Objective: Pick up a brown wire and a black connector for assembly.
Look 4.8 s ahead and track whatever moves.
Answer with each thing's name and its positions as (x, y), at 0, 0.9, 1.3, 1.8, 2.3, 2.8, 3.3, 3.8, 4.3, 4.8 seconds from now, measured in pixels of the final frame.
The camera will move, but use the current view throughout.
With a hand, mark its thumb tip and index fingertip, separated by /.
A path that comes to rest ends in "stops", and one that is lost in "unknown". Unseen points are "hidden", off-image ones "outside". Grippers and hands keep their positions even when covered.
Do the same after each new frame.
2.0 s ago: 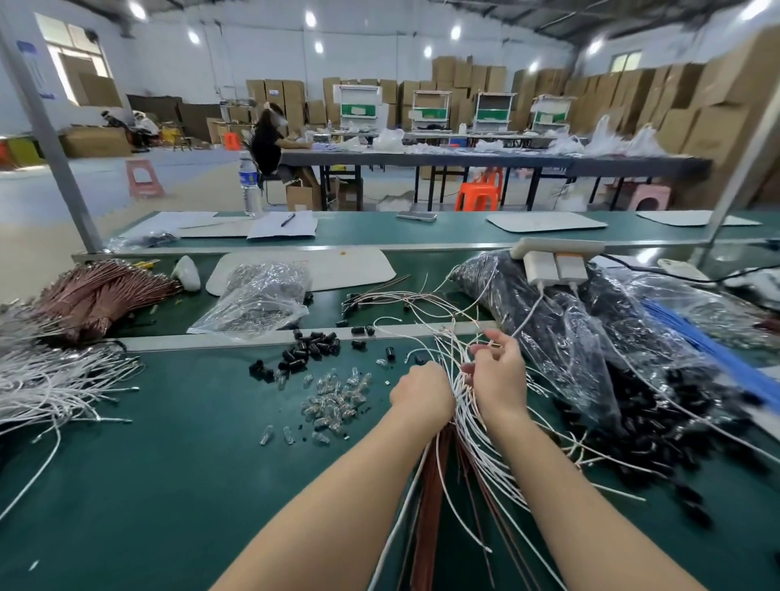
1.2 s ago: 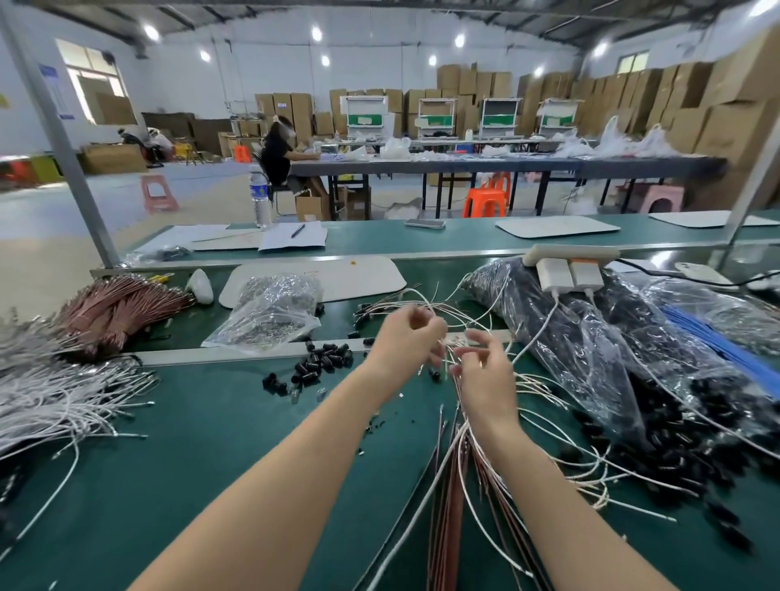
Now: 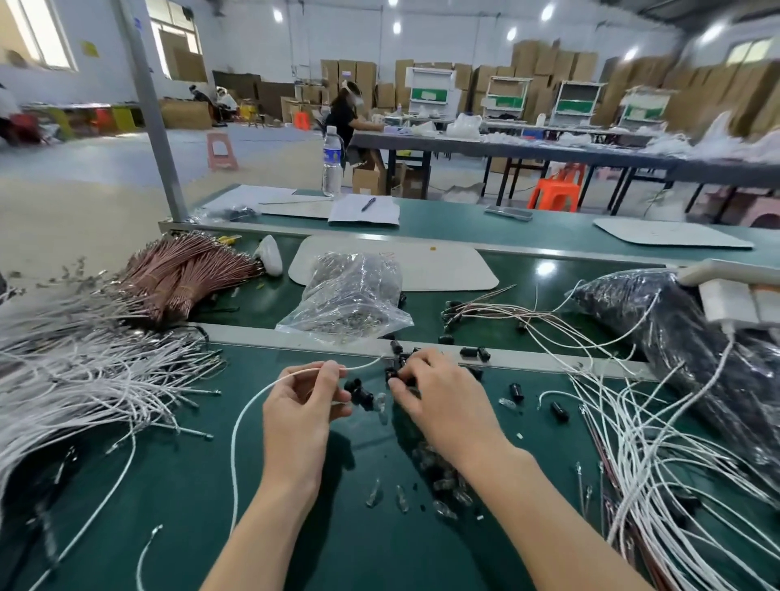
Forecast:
white wire: (239, 423) (337, 482) (301, 469) (303, 464) (299, 462) (281, 453) (311, 425) (329, 423) (335, 429) (342, 429)
black connector: (400, 377) (500, 422) (490, 428) (497, 428) (500, 424) (481, 432) (472, 439) (466, 427) (472, 431) (483, 416)
left hand: (331, 363)/(334, 369) (444, 414)/(438, 407) (429, 403)/(432, 405) (442, 407)/(443, 429) (458, 417)/(444, 428) (457, 425)/(455, 434) (460, 426)/(467, 440) (456, 425)/(457, 422) (466, 416)/(461, 426) (447, 414)/(451, 420)
right hand: (390, 375)/(401, 374) (484, 431)/(482, 410) (471, 439)/(479, 418) (478, 441)/(483, 418) (487, 432)/(482, 409) (462, 443)/(466, 419) (454, 451)/(455, 428) (470, 443)/(469, 419) (488, 429)/(475, 428) (495, 416)/(485, 410)

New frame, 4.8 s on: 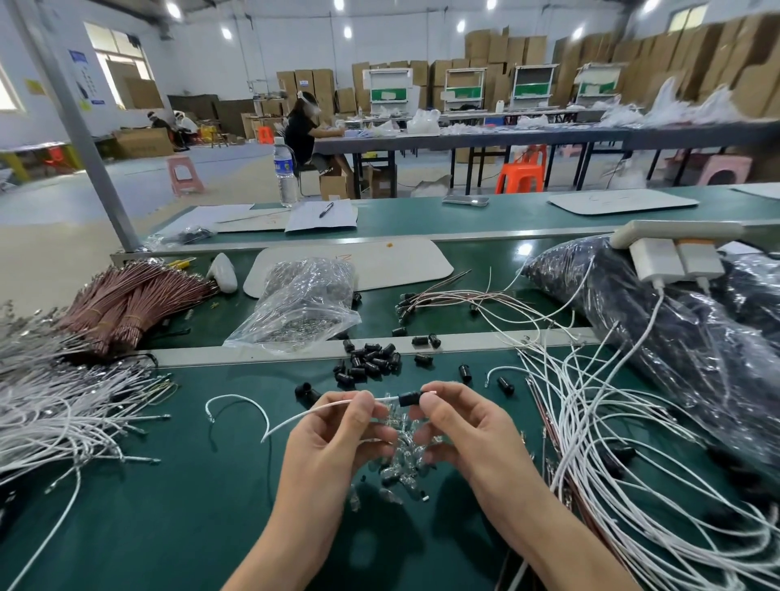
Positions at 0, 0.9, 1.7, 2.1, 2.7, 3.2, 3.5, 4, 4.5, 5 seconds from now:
white wire: (267, 430) (261, 455) (399, 319) (429, 311) (458, 362) (624, 290) (581, 183) (602, 344) (523, 380) (517, 379)
black connector: (409, 398) (401, 411) (361, 385) (340, 379) (396, 404) (544, 296) (567, 231) (544, 350) (474, 383) (472, 379)
brown wire: hidden hidden hidden hidden hidden hidden hidden (417, 378) (368, 386) (354, 385)
left hand: (370, 401)/(380, 407) (394, 412)/(391, 410) (349, 398)/(357, 387) (324, 390)/(336, 381) (382, 413)/(389, 407) (519, 462)/(504, 476) (522, 470)/(503, 476) (352, 336)/(371, 344) (329, 380)/(343, 372) (315, 382)/(325, 374)
right hand: (418, 396)/(413, 392) (405, 411)/(400, 414) (436, 386)/(410, 368) (554, 342)/(498, 337) (412, 397)/(391, 371) (569, 281)/(536, 275) (594, 200)/(549, 205) (570, 330)/(533, 343) (484, 398)/(472, 371) (482, 392)/(470, 371)

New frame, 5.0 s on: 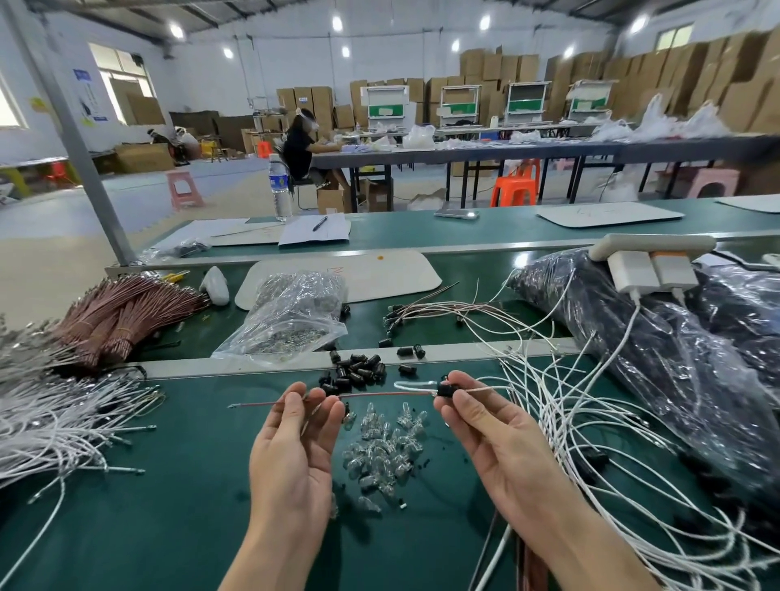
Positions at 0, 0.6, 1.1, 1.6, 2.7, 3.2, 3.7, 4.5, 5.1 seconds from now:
white wire: (490, 389) (494, 393) (492, 387) (487, 388) (476, 395) (473, 397) (467, 407) (466, 412) (467, 416)
black connector: (447, 390) (445, 398) (441, 393) (440, 397) (430, 404) (427, 406) (410, 414) (409, 424) (410, 430)
brown wire: (335, 396) (344, 397) (350, 396) (343, 399) (330, 417) (330, 415) (313, 423) (294, 425) (291, 424)
left hand: (297, 394)/(307, 386) (305, 394)/(315, 387) (319, 392)/(331, 390) (316, 389)/(331, 396) (382, 409)/(392, 416) (383, 402)/(395, 411) (389, 405)/(397, 412) (397, 413)/(403, 420) (395, 411)/(400, 423)
right hand: (457, 402)/(446, 382) (452, 412)/(440, 386) (450, 409)/(439, 378) (449, 412)/(444, 369) (439, 417)/(433, 381) (434, 413)/(426, 382) (426, 418)/(420, 399) (423, 421)/(418, 420) (419, 429)/(416, 429)

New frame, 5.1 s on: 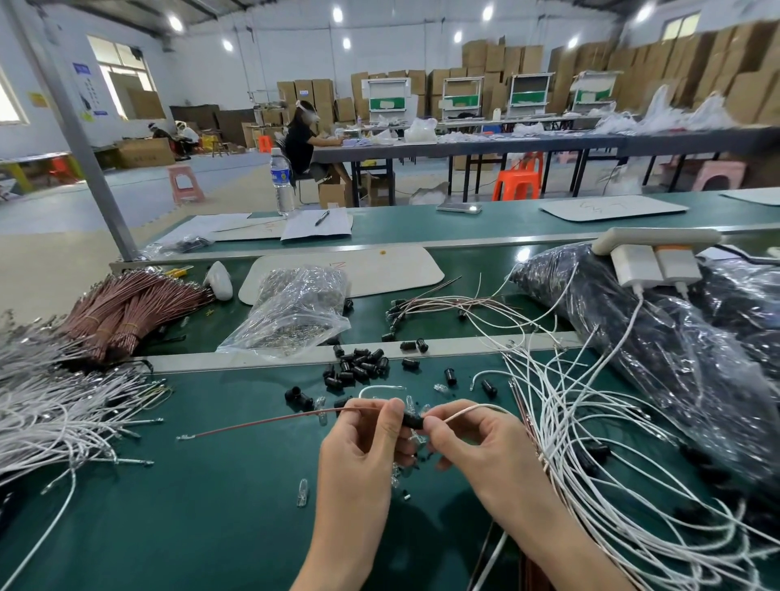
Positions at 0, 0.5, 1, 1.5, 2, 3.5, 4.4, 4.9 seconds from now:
white wire: (469, 408) (474, 408) (469, 401) (470, 398) (472, 398) (505, 380) (497, 380) (498, 391)
black connector: (413, 422) (423, 430) (413, 413) (417, 409) (421, 411) (447, 396) (460, 397) (448, 408)
brown wire: (296, 416) (296, 413) (291, 417) (302, 412) (334, 421) (469, 388) (488, 382) (493, 390)
left hand: (399, 403)/(404, 415) (409, 410)/(411, 419) (400, 401)/(404, 412) (398, 402)/(401, 409) (406, 404)/(403, 414) (407, 412)/(411, 414) (417, 420)/(420, 439) (421, 427)/(421, 439)
right hand: (422, 421)/(419, 420) (436, 434)/(423, 434) (416, 419)/(411, 402) (424, 418)/(415, 395) (426, 415)/(416, 399) (471, 384)/(461, 378) (510, 374)/(492, 375) (457, 399)/(440, 385)

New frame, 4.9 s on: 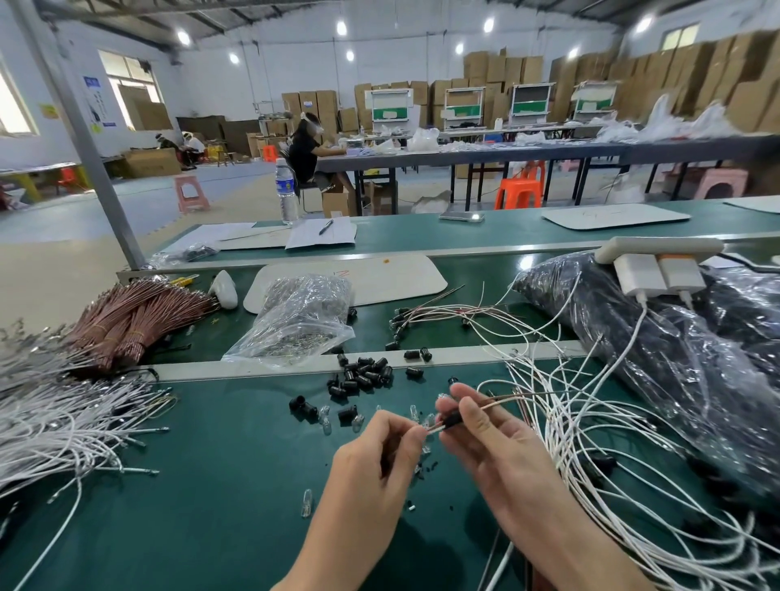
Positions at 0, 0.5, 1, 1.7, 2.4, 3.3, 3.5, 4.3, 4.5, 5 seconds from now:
white wire: (502, 401) (513, 395) (496, 395) (499, 392) (493, 386) (490, 389) (489, 390) (504, 370) (507, 367) (509, 365)
black connector: (452, 418) (466, 409) (442, 424) (462, 410) (452, 409) (454, 408) (453, 405) (469, 388) (468, 386) (475, 386)
brown wire: (497, 400) (503, 388) (487, 393) (499, 388) (493, 382) (498, 353) (497, 351) (511, 343) (508, 341) (512, 348)
small clear bulb: (307, 502) (307, 502) (307, 502) (307, 502) (307, 502) (307, 502) (307, 502) (306, 505) (305, 505) (453, 419)
left hand: (425, 437)/(425, 449) (430, 437)/(431, 447) (427, 438)/(430, 447) (414, 425)/(425, 418) (412, 425)/(425, 433) (425, 434)/(435, 438) (425, 433)/(434, 440) (329, 462)/(318, 477) (328, 478)/(317, 487) (448, 426)/(450, 413)
right hand: (461, 409)/(444, 394) (480, 390)/(456, 382) (451, 401)/(419, 398) (443, 418)/(433, 397) (432, 429)/(431, 395) (434, 426)/(437, 407) (435, 421)/(435, 397) (450, 406)/(441, 406) stops

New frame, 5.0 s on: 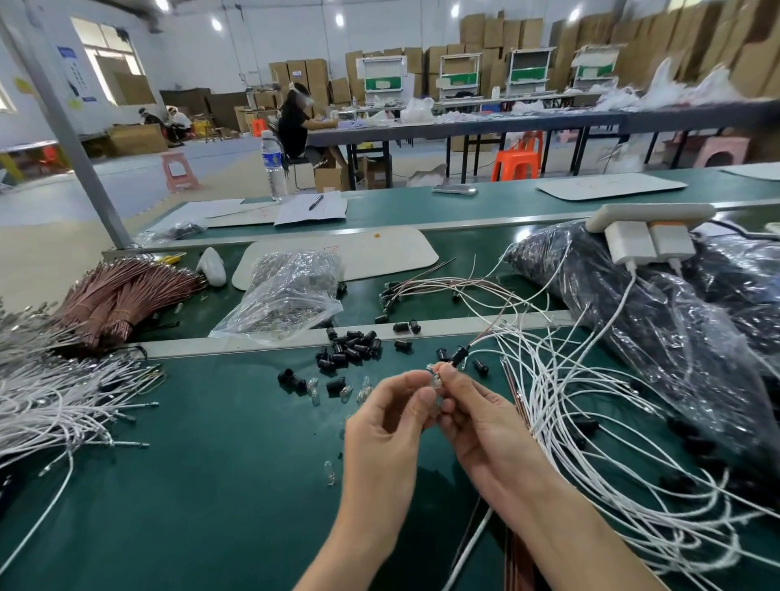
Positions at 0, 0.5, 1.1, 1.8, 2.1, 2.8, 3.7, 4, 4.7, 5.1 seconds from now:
white wire: (494, 334) (490, 340) (488, 340) (485, 346) (481, 348) (483, 348) (476, 350) stops
black connector: (459, 356) (457, 360) (455, 361) (453, 366) (448, 369) (452, 365) (447, 369) stops
brown wire: (497, 317) (493, 329) (492, 328) (492, 334) (488, 336) (489, 332) (482, 333) stops
small clear bulb: (435, 388) (430, 391) (427, 393) (422, 393) (419, 390) (422, 390) (419, 395) stops
left hand: (432, 395)/(434, 382) (426, 397)/(429, 392) (422, 398)/(429, 397) (422, 397)/(427, 400) (425, 400)/(428, 395) (426, 403)/(437, 382) (423, 408)/(422, 404) (427, 414)/(424, 412) (420, 412)/(422, 400) (426, 411)/(423, 401)
right hand: (440, 374)/(428, 376) (439, 375)/(428, 379) (434, 378)/(422, 381) (431, 382)/(422, 386) (427, 383)/(417, 388) (431, 381)/(421, 383) (429, 386)/(419, 390) (428, 387)/(421, 394) stops

